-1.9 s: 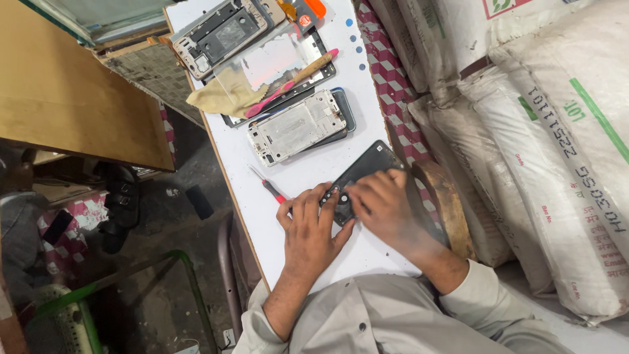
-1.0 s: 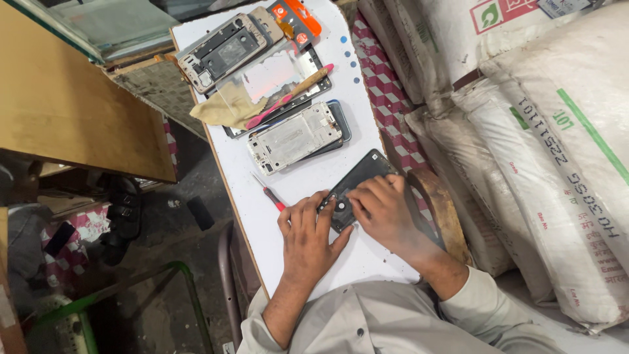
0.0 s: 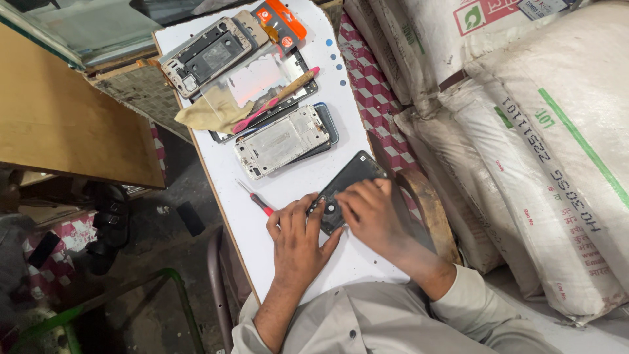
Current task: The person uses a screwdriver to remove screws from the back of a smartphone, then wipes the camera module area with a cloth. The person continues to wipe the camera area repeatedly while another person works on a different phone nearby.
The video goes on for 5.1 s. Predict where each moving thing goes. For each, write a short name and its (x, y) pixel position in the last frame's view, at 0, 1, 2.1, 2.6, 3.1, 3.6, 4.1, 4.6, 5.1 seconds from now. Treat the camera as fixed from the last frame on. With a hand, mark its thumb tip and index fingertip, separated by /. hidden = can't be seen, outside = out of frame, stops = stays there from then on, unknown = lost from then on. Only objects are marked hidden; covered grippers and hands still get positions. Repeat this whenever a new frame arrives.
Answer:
red and black screwdriver: (258, 201) (258, 201) (258, 201) (266, 190) (271, 195) stops
right hand: (341, 204)/(339, 198) (342, 201)/(338, 195) (344, 191)/(340, 183) (340, 196)/(337, 189) (342, 202)/(338, 195) (346, 196)/(342, 190) (338, 205)/(333, 198) stops

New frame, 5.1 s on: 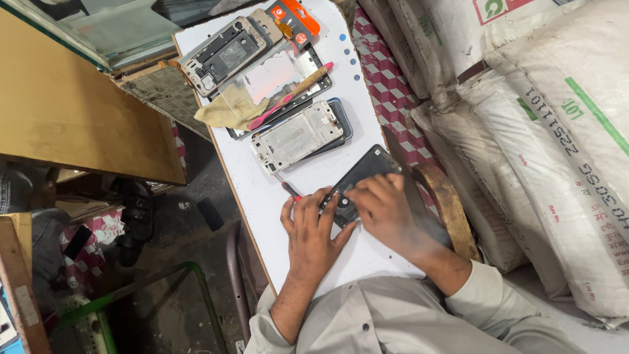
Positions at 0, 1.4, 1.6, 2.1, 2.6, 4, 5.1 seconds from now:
right hand: (356, 202)/(347, 195) (352, 203)/(345, 196) (348, 209)/(340, 201) (349, 208)/(341, 202) (351, 210)/(341, 205) (354, 218)/(346, 216) (348, 219)/(341, 217)

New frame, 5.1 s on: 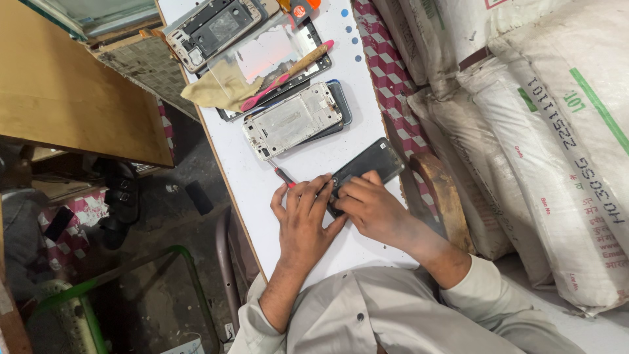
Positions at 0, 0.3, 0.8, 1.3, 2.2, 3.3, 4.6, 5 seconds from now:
black smartphone: (363, 174) (362, 174) (363, 175) (364, 176) (362, 174) (370, 164) (354, 170) (357, 175)
right hand: (346, 208)/(338, 205) (346, 203)/(338, 200) (347, 205)/(340, 203) (351, 201)/(341, 198) (352, 200)/(340, 200) (375, 172)/(366, 172) (354, 195)/(343, 198) (365, 183)/(353, 184)

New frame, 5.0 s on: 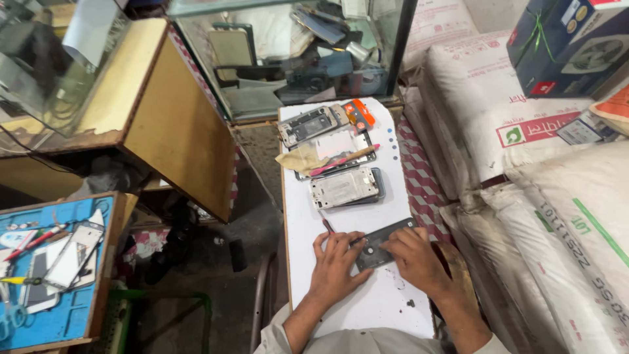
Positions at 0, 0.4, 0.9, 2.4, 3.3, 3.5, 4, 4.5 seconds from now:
right hand: (391, 253)/(381, 250) (392, 253)/(382, 248) (383, 262)/(374, 261) (387, 254)/(378, 246) (389, 249)/(383, 242) (380, 257)/(374, 250) (384, 254)/(378, 248) (388, 251)/(382, 244)

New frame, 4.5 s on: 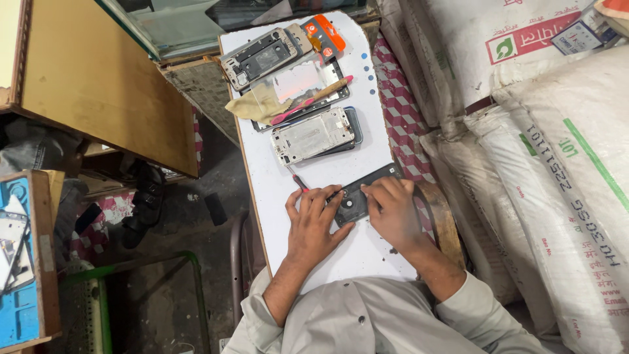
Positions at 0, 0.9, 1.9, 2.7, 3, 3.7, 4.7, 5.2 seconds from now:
black smartphone: (367, 193) (366, 191) (367, 191) (367, 191) (369, 191) (367, 191) (385, 174) (384, 171)
left hand: (350, 228)/(341, 195) (349, 227)/(340, 194) (350, 226)/(341, 194) (353, 227)/(342, 194) (353, 226)/(342, 194) (353, 226)/(342, 195) (366, 217)/(353, 189) (368, 215)/(357, 185)
right hand: (366, 198)/(359, 192) (365, 200)/(359, 193) (365, 202)/(357, 193) (376, 193)/(368, 189) (375, 198)/(366, 192) (375, 202)/(361, 193) (391, 163)/(384, 159) (386, 171)/(379, 167)

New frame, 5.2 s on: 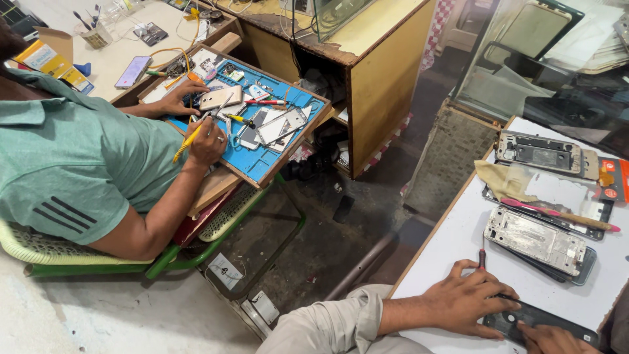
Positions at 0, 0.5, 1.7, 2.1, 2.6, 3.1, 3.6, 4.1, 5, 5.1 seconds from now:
black smartphone: (539, 327) (544, 329) (541, 332) (540, 332) (543, 332) (542, 332) (541, 334) (541, 333) (520, 329) (518, 324)
left hand: (499, 341)/(513, 310) (501, 342)/(514, 311) (502, 343)/(511, 313) (501, 343)/(509, 313) (501, 343)/(510, 313) (501, 343)/(511, 314) (500, 343)/(509, 314) (502, 341)/(511, 313) (481, 335)/(496, 307) (480, 334)/(496, 306)
right hand: (524, 327)/(523, 318) (531, 332)/(533, 321) (534, 334)/(538, 330) (536, 336)/(537, 328) (519, 338)/(524, 327) (527, 337)/(534, 332) (532, 333)/(537, 329) (533, 340)/(536, 331) (513, 333)/(516, 328) (503, 333)/(507, 325)

